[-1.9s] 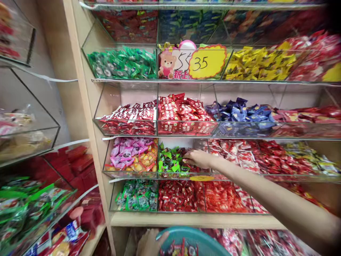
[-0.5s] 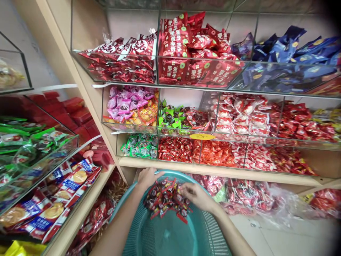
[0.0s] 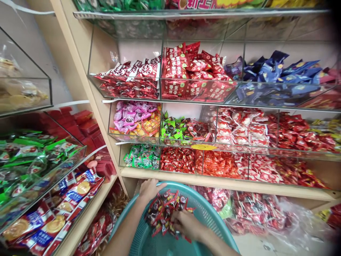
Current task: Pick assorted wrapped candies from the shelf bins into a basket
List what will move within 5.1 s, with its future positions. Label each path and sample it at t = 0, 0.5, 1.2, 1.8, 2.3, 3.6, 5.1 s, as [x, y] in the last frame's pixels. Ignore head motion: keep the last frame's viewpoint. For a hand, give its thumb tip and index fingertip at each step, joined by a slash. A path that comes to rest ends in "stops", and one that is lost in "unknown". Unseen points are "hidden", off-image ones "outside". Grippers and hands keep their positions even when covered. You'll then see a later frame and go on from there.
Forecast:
teal plastic basket: [173, 229] [172, 213] [173, 210] [175, 218] [177, 235] [176, 217] [177, 236]
dark red wrapped candy: hidden hidden hidden hidden hidden [197, 132] [182, 214]
right hand: [178, 225]/[173, 226] [178, 222]/[173, 222] [203, 136]/[200, 140] [208, 128]/[204, 128] [185, 206]/[186, 215] [196, 140]/[200, 138] [185, 220]/[179, 212]

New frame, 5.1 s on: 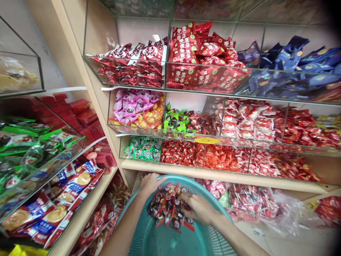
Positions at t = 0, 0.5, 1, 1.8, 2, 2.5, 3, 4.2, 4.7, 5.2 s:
teal plastic basket: [177, 225] [175, 223] [177, 213] [177, 206] [177, 206] [176, 206] [177, 206] [176, 207] [177, 208] [177, 211]
dark red wrapped candy: hidden hidden hidden hidden hidden hidden hidden [197, 124] [199, 115] [204, 111]
right hand: [185, 210]/[180, 202] [182, 208]/[178, 205] [184, 184]/[181, 178] [193, 131]/[197, 122] [195, 135]/[195, 122] [196, 138]/[193, 126] [197, 138]/[192, 123] [198, 133]/[195, 129] [200, 124]/[198, 121] [198, 119]/[199, 115]

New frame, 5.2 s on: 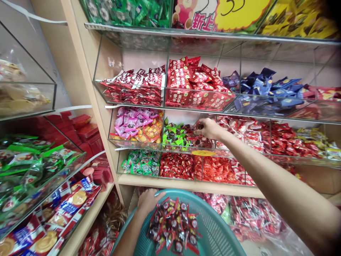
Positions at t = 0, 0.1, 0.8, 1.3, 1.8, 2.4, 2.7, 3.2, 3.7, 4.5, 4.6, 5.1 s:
teal plastic basket: [179, 230] [179, 234] [178, 246] [178, 246] [178, 247] [177, 245] [175, 235] [178, 227] [179, 231] [182, 249] stops
dark red wrapped candy: [200, 126] [200, 127] [180, 207] [182, 207] [193, 201] [180, 203] hidden hidden hidden hidden hidden hidden
dark red wrapped candy: hidden hidden hidden hidden hidden hidden hidden [195, 133] [196, 134] [195, 214] [194, 217] [189, 208]
right hand: [195, 133]/[195, 129] [193, 135]/[194, 130] [180, 213]/[175, 207] [179, 215]/[176, 205] [191, 189]/[186, 191] [179, 209]/[176, 194] [177, 199]/[175, 188] [196, 135]/[194, 132] [197, 136]/[194, 134] [199, 216]/[194, 219] [200, 220]/[195, 223] [195, 212]/[190, 214]

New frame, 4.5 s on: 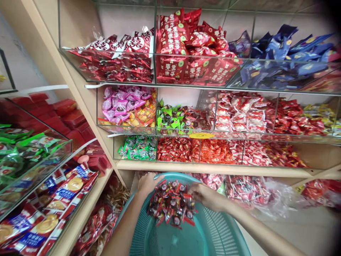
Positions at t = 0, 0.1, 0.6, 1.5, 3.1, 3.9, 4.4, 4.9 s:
teal plastic basket: [178, 223] [179, 223] [178, 221] [177, 215] [179, 220] [176, 220] [176, 214] [176, 208]
dark red wrapped candy: [191, 193] [190, 196] [185, 189] hidden hidden hidden hidden hidden
right hand: [195, 195]/[190, 198] [195, 199]/[190, 201] [191, 192]/[186, 194] [192, 178]/[186, 178] unknown

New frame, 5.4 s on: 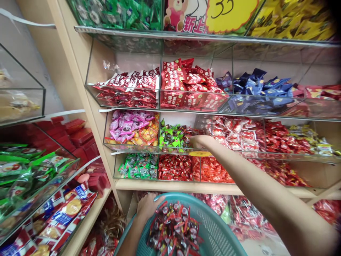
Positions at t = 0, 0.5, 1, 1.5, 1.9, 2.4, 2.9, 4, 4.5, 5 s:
teal plastic basket: [179, 232] [178, 232] [181, 236] [184, 249] [184, 249] [182, 236] [180, 222] [180, 219] [179, 213] [179, 215]
dark red wrapped candy: hidden [185, 131] [193, 131] [192, 198] [195, 205] hidden hidden hidden hidden hidden
right hand: [199, 150]/[194, 149] [188, 142]/[186, 138] [191, 136]/[191, 131] [187, 206]/[187, 200] [190, 210]/[190, 206] [196, 192]/[191, 187] [188, 150]/[185, 146] [180, 125]/[179, 125] [181, 130]/[182, 130] unknown

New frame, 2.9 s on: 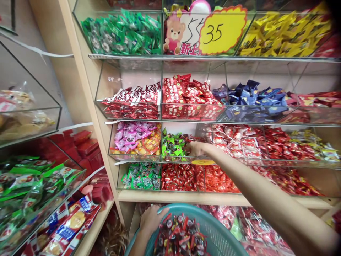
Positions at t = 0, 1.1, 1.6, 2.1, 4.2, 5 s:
teal plastic basket: [185, 237] [186, 233] [184, 226] [185, 229] [185, 223] [181, 237]
right hand: [191, 158]/[187, 154] [182, 133]/[181, 134] [183, 138]/[184, 138] unknown

